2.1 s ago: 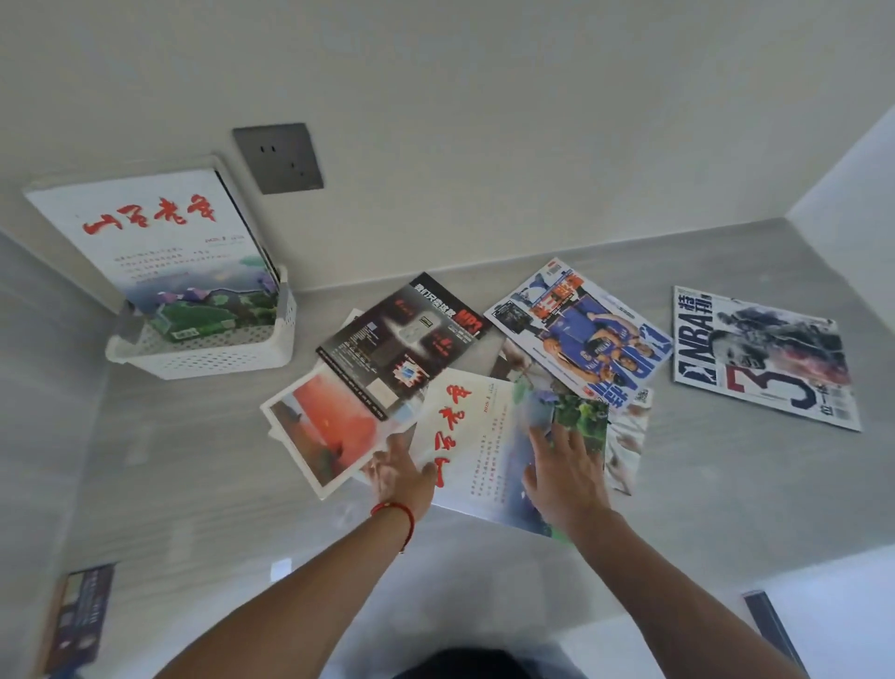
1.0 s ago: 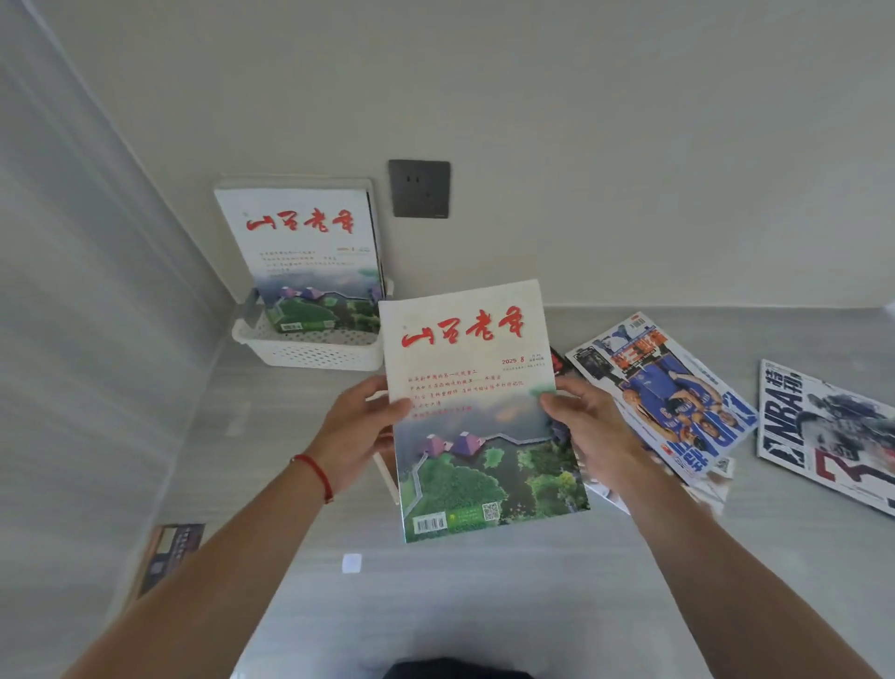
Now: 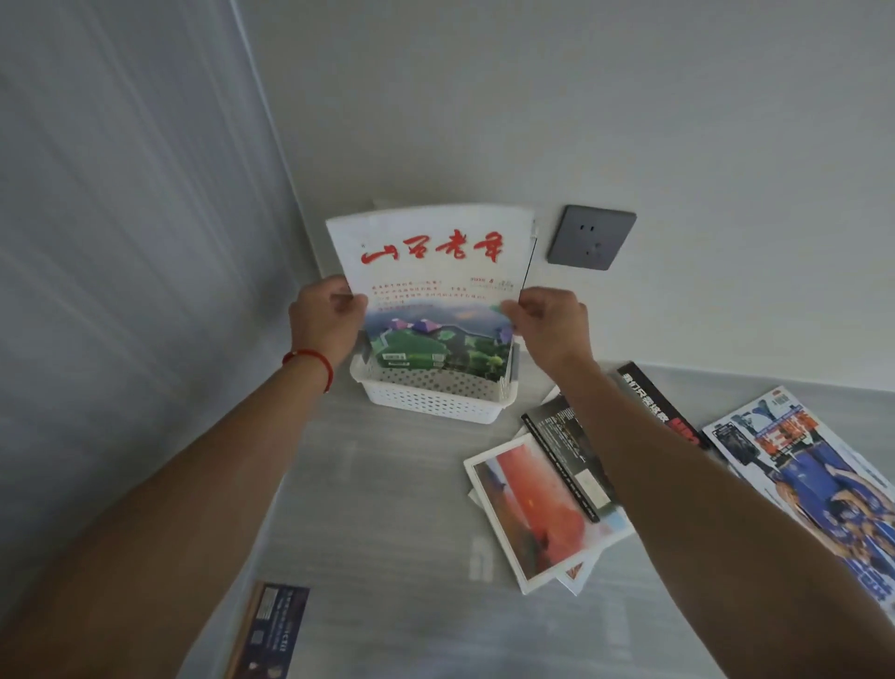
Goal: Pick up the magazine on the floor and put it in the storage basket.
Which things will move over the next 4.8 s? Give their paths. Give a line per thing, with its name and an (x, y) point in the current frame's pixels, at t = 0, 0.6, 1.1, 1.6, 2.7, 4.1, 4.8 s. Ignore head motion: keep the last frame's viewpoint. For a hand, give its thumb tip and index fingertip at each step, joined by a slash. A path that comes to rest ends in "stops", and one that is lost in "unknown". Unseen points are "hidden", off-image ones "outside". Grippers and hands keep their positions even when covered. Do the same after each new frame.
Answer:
white NBA magazine with a large 3: outside outside outside outside outside (510, 471) (442, 290)
left hand: (360, 303)/(365, 293) (373, 320)/(376, 314) (540, 453)/(553, 427) (843, 621)/(854, 594) outside (433, 437)/(438, 421) (364, 296)/(367, 280)
right hand: (510, 305)/(512, 321) (512, 332)/(520, 314) (693, 505)/(681, 495) outside outside (593, 478)/(596, 460) (519, 294)/(520, 288)

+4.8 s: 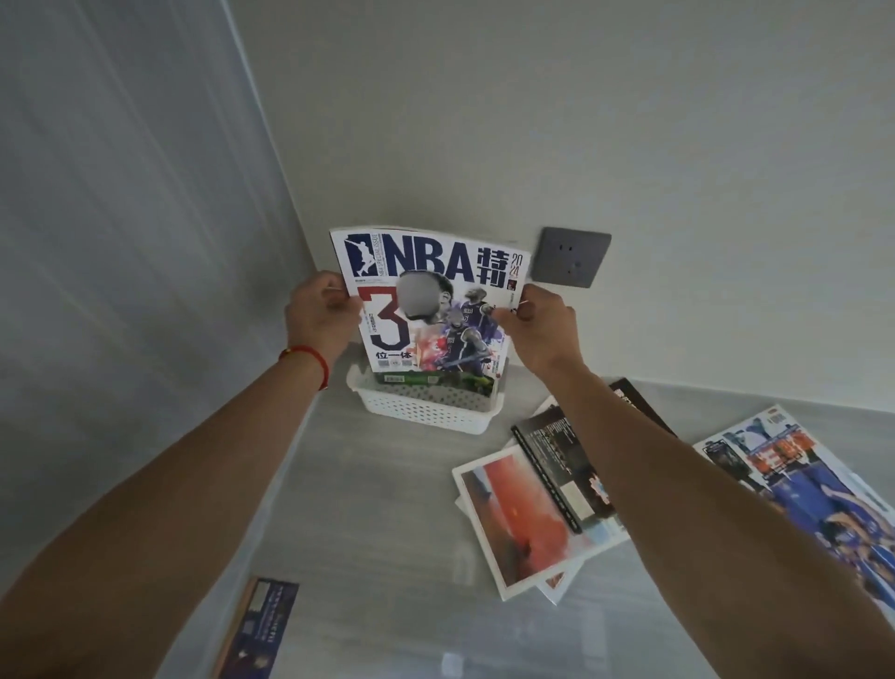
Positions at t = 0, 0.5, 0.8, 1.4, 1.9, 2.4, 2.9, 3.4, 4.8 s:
white NBA magazine with a large 3: (431, 305) (423, 312) (434, 325) (438, 315) stops
blue NBA magazine: (811, 497) (811, 497) (811, 497) (811, 497) (815, 502) (806, 582) (785, 585) (770, 589) (436, 463)
left hand: (356, 310)/(359, 295) (354, 306)/(356, 300) (372, 310)/(370, 304) (423, 405)/(433, 381) (637, 583)/(664, 569) (746, 634)/(761, 613) (781, 622)/(757, 556) (788, 498)/(788, 479) (394, 448)/(400, 426)
right hand: (499, 310)/(501, 304) (495, 314)/(490, 318) (512, 333)/(503, 339) (626, 484)/(608, 474) (790, 576)/(816, 546) (807, 675)/(778, 622) (880, 677)/outside (845, 582)/(826, 559) (491, 452)/(488, 414)

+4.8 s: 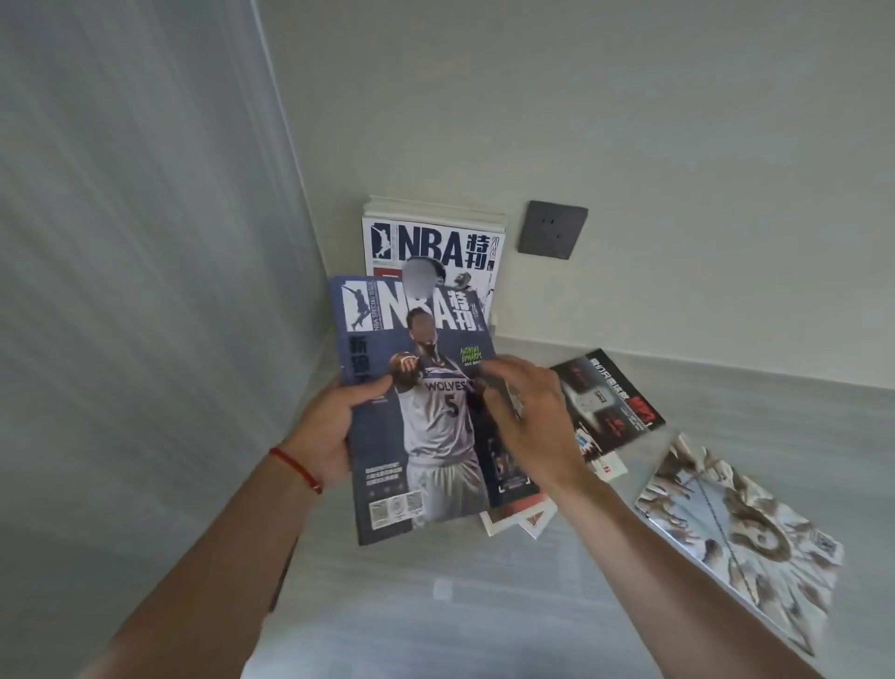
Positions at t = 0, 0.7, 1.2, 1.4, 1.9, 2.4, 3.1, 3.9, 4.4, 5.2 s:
blue NBA magazine: (431, 406) (420, 260) (410, 264) (423, 290) (431, 291) (427, 293) (429, 281) stops
magazine with a girl surrounded by hands: (741, 536) (741, 536) (741, 536) (741, 536) (741, 536) (741, 536) (723, 538) (685, 612) (670, 588) (521, 436)
left hand: (396, 385)/(401, 367) (354, 255)/(362, 239) (354, 258)/(356, 247) (371, 282)/(375, 272) (386, 278)/(369, 264) (377, 302)/(365, 268) (538, 531)/(547, 478) (665, 581)/(661, 521) (665, 583)/(667, 554) (504, 440)/(512, 420)
right hand: (481, 388)/(479, 357) (489, 273)/(488, 262) (478, 275)/(472, 271) (490, 305)/(484, 310) (491, 302)/(498, 293) (496, 327)/(512, 297) (660, 560)/(672, 508) (725, 625)/(701, 529) (707, 590)/(766, 510) (609, 372)/(596, 382)

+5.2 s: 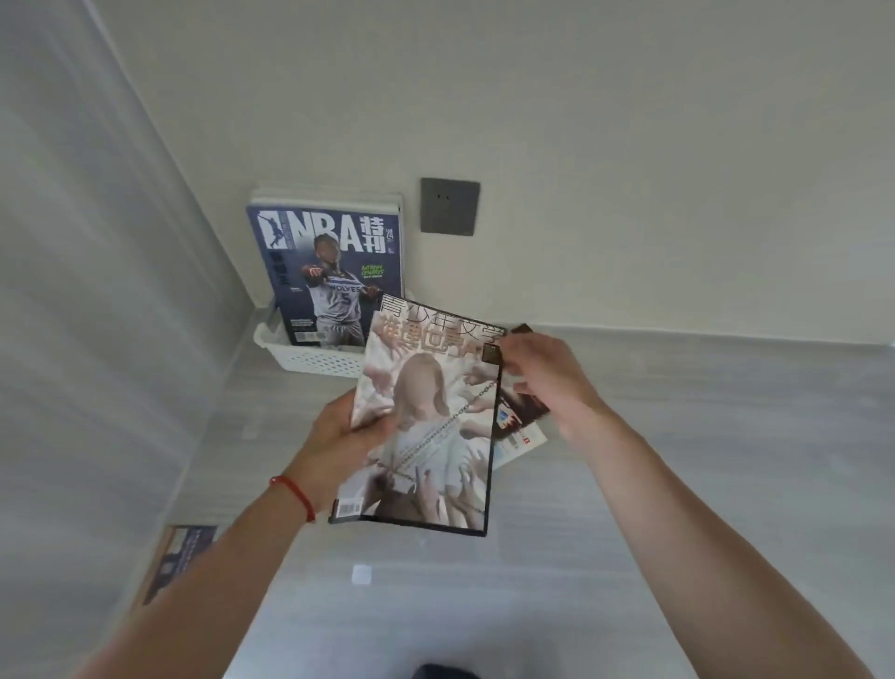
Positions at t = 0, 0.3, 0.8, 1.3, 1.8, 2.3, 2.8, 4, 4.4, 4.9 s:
magazine with a girl surrounded by hands: (424, 416) (327, 377) (279, 247) (314, 286) (321, 288) (313, 282) stops
magazine with a woman on front and black MP3 ad on back: (517, 402) (517, 402) (517, 402) (517, 402) (517, 402) (505, 395) (510, 438) (358, 358) (304, 249) (320, 288)
left hand: (397, 421)/(402, 401) (324, 382)/(318, 366) (241, 255)/(253, 248) (284, 285)/(285, 282) (271, 303)/(270, 288) (377, 419)/(391, 404) (492, 505)/(502, 460) (297, 367)/(290, 356) (241, 272)/(241, 275) (267, 291)/(270, 301)
right hand: (498, 345)/(492, 356) (403, 367)/(396, 348) (355, 243)/(340, 241) (378, 285)/(373, 292) (385, 313)/(388, 292) (489, 440)/(502, 404) (594, 502)/(563, 471) (416, 344)/(408, 352) (357, 234)/(364, 245) (370, 282)/(364, 298)

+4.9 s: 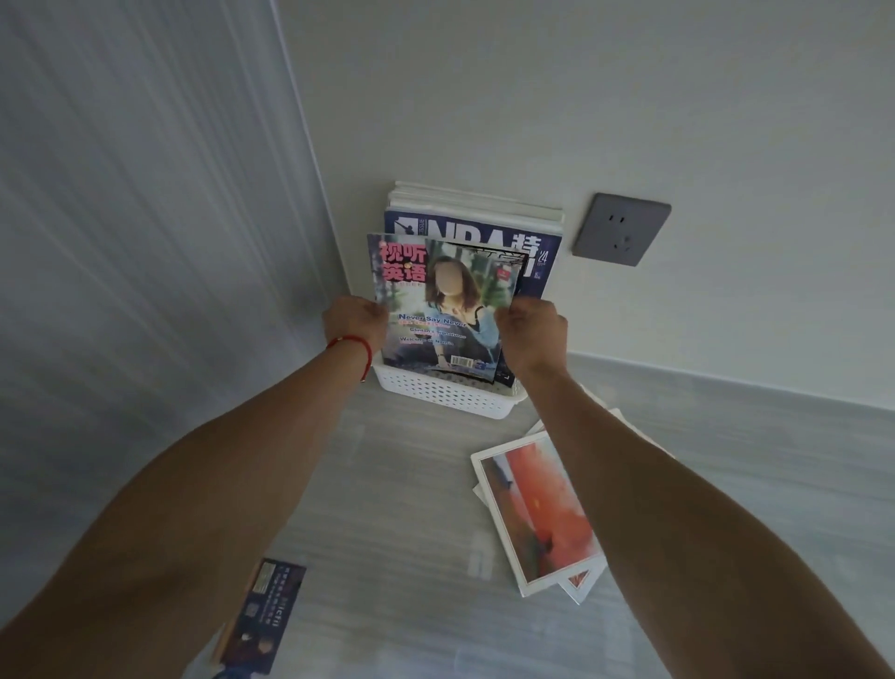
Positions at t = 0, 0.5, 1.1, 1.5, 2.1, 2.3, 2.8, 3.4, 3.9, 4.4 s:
white-bordered magazine with red clouds and blue sky: (548, 511) (548, 511) (609, 586) (627, 625) (579, 508) (523, 392) (439, 283) (446, 312) (464, 335) (464, 335)
white-bordered magazine with a pink field: (579, 585) (579, 585) (579, 585) (579, 585) (579, 585) (579, 585) (579, 585) (579, 585) (585, 494) (597, 583)
left hand: (383, 304)/(383, 314) (376, 335)/(383, 319) (531, 549)/(519, 489) (554, 596)/(561, 543) (487, 485)/(495, 465) (424, 395)/(429, 388) (374, 301)/(371, 296) (382, 325)/(376, 316) (504, 491)/(507, 466) (529, 534)/(512, 510)
right hand: (508, 310)/(499, 329) (547, 355)/(543, 336) (601, 582)/(590, 508) (629, 618)/(670, 541) (621, 476)/(607, 452) (572, 373)/(558, 360) (510, 293)/(501, 299) (520, 332)/(503, 319) (569, 536)/(592, 486) (618, 642)/(599, 564)

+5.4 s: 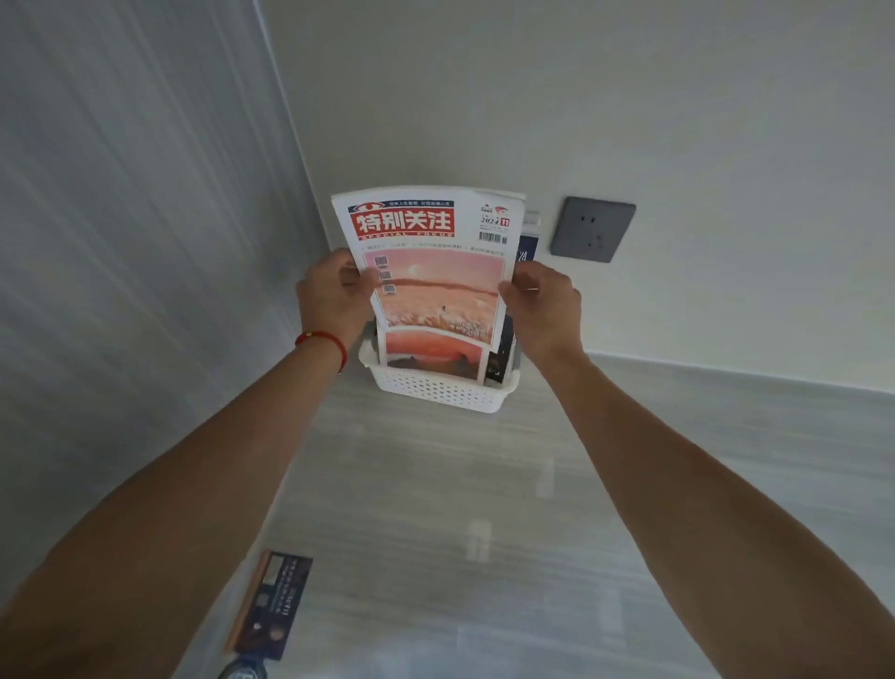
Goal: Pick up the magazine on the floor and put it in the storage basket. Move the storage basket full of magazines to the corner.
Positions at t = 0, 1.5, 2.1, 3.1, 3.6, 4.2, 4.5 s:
blue NBA magazine: (526, 252) (526, 252) (489, 283) outside outside outside outside
white-bordered magazine with a pink field: (434, 269) (436, 325) (453, 360) outside outside outside outside
white perforated storage basket: (438, 389) (448, 401) (469, 437) outside outside outside outside
left hand: (374, 271)/(370, 263) (403, 353)/(405, 312) (422, 398)/(420, 344) outside outside outside outside
right hand: (511, 286)/(499, 285) (480, 349)/(512, 301) (505, 387)/(527, 348) outside outside outside outside

